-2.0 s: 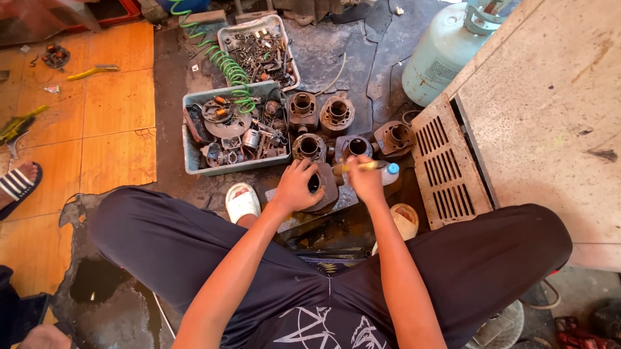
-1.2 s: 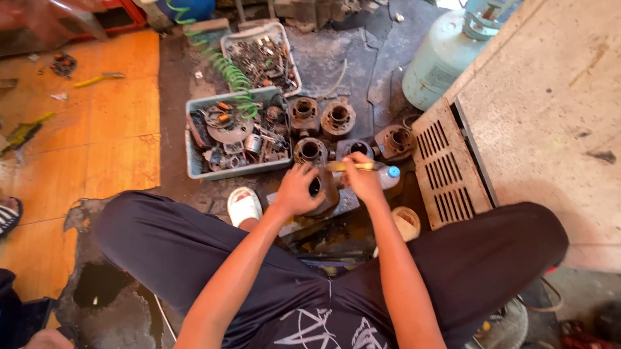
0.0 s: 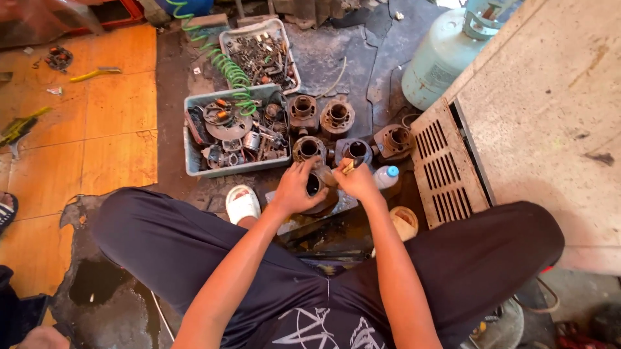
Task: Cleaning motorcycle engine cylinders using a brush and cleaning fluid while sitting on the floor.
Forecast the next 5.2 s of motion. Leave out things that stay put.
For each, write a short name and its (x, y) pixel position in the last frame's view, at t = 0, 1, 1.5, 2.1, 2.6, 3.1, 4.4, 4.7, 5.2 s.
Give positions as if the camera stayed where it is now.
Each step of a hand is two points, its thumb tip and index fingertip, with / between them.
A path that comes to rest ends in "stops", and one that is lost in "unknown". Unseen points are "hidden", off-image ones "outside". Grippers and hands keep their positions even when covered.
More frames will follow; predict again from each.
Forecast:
yellow-handled brush: (345, 170) (340, 173) (322, 213) (338, 181) (365, 153) (375, 139) (360, 173) (365, 163) (364, 152)
rusty engine cylinder: (314, 187) (304, 186) (303, 167) (318, 120) (338, 94) (344, 98) (374, 114) stops
rusty engine cylinder: (394, 141) (394, 141) (394, 141) (394, 141) (394, 141) (394, 141) (344, 155) (344, 154) (336, 146)
left hand: (326, 192)/(319, 158) (301, 178)/(294, 170) (304, 163)/(300, 178) (299, 147)/(304, 163) (324, 129)/(329, 135) (337, 117)/(342, 130) (339, 145)/(336, 154) (332, 147)/(338, 151) (326, 135)/(331, 136)
right hand: (337, 176)/(338, 176) (337, 172)/(329, 180) (322, 192)/(318, 190) (332, 164)/(324, 163) (366, 130)/(360, 134) (383, 120)/(371, 129) (367, 157)/(358, 160) (369, 146)/(359, 148) (366, 134)/(356, 134)

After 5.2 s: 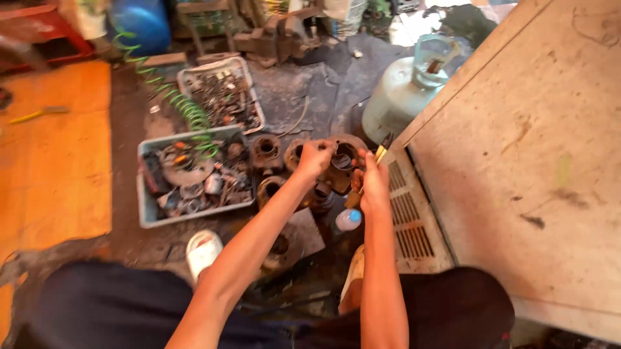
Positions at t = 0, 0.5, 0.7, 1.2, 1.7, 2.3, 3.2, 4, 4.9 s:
yellow-handled brush: (370, 170) (347, 200) (341, 212) (375, 184) (352, 224) (358, 230) (362, 228) (352, 236) (365, 204)
rusty engine cylinder: (342, 161) (323, 195) (320, 208) (322, 202) (324, 218) (324, 223) stops
left hand: (331, 148)/(336, 149) (310, 181)/(314, 188) (305, 195)/(308, 201) (314, 195)/(309, 184) (326, 225)/(324, 194) (331, 226)/(326, 194) (326, 226)/(326, 192) (329, 229)/(329, 195) (327, 227)/(324, 193)
right hand: (372, 153)/(362, 151) (348, 181)/(341, 183) (336, 194)/(330, 198) (364, 181)/(366, 209) (344, 221)/(343, 226) (340, 231)/(341, 230) (344, 224)/(345, 229) (344, 227)/(343, 235) (356, 196)/(352, 198)

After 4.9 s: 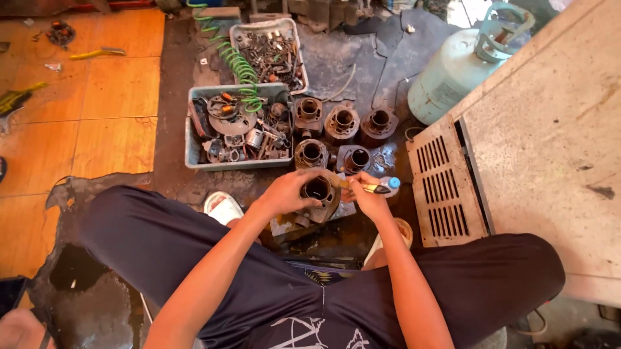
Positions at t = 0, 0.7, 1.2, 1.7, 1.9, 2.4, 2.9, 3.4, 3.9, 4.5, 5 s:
yellow-handled brush: (359, 185) (350, 176) (356, 183) (327, 227) (349, 209) (330, 227) (330, 222) (331, 224) (318, 235) (349, 208) (353, 207)
left hand: (321, 203)/(319, 172) (319, 205)/(311, 174) (319, 206)/(311, 176) (317, 201)/(311, 172) (318, 203)/(314, 174) (310, 188)/(309, 177) (308, 184)/(308, 175) stops
right hand: (350, 177)/(346, 179) (343, 174)/(341, 176) (348, 183)/(345, 187) (321, 222)/(319, 221) (335, 210)/(333, 209) (316, 225)/(322, 225) (322, 222)/(326, 221) (325, 221)/(330, 225) (309, 236)/(315, 232) (338, 205)/(338, 208) (344, 203)/(344, 206)

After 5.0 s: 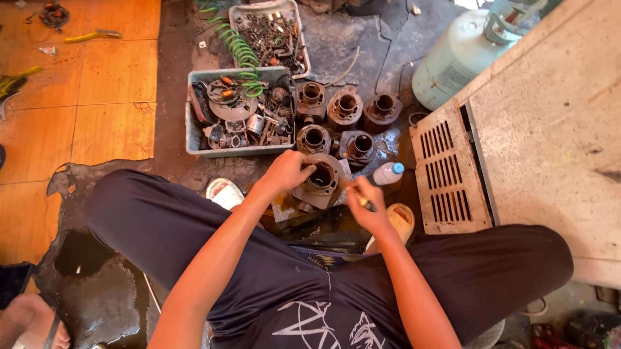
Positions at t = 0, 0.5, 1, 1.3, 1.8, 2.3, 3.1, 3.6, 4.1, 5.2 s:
yellow-handled brush: (357, 196) (360, 200) (353, 200) (353, 203) (365, 187) (348, 207) (338, 206) (335, 206) (350, 202) (317, 226)
right hand: (349, 192)/(348, 194) (345, 194)/(345, 198) (344, 201)/(340, 201) (343, 195)/(343, 197) (353, 181)/(351, 184) (342, 202)/(339, 202) (329, 202)/(330, 201) (327, 206)/(333, 206) (335, 201)/(334, 198) (313, 225)/(314, 223)

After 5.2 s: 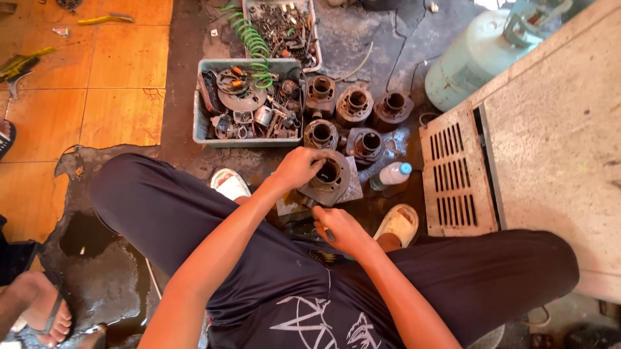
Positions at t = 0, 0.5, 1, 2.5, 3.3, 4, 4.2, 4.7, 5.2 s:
yellow-handled brush: (322, 223) (322, 220) (345, 207) (352, 181) (312, 155) (306, 167) (312, 155) (322, 152) (337, 134)
left hand: (322, 161)/(328, 156) (324, 161)/(328, 156) (323, 158)/(329, 153) (307, 154)/(309, 150) (296, 162)/(303, 160) (290, 167)/(305, 163) (290, 167)/(305, 165) (292, 166)/(306, 164) (309, 161)/(306, 164)
right hand: (319, 222)/(319, 219) (318, 224)/(320, 223) (331, 201)/(335, 200) (343, 187)/(347, 179) (304, 159)/(300, 156) (305, 170)/(311, 171) (309, 162)/(310, 164) (319, 154)/(327, 153) (329, 138)/(337, 139)

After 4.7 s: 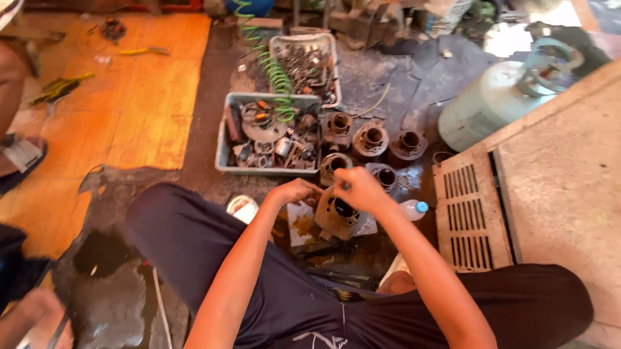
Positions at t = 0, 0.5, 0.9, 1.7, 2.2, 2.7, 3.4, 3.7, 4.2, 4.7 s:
yellow-handled brush: (341, 187) (355, 170) (347, 176) (378, 203) (381, 213) (383, 192) (349, 176) (332, 162) (326, 157) (316, 158)
plastic bottle with blue cap: (413, 210) (413, 210) (413, 210) (413, 210) (413, 210) (413, 210) (413, 210) (413, 210) (411, 189) (441, 163)
left hand: (308, 198)/(322, 195) (326, 194)/(322, 195) (335, 206)/(322, 198) (332, 206)/(317, 195) (333, 201)/(319, 191) (366, 205)/(368, 185) (348, 186)/(346, 180) (332, 170)/(332, 169) (328, 163)/(330, 162) (320, 166)/(323, 164)
right hand: (337, 189)/(345, 189) (347, 174)/(354, 176) (352, 175)/(358, 179) (379, 202)/(381, 208) (376, 214)/(378, 217) (378, 192)/(380, 194) (416, 185)/(430, 176) (400, 212)/(429, 204) (391, 193)/(419, 184) (446, 153)/(480, 152)

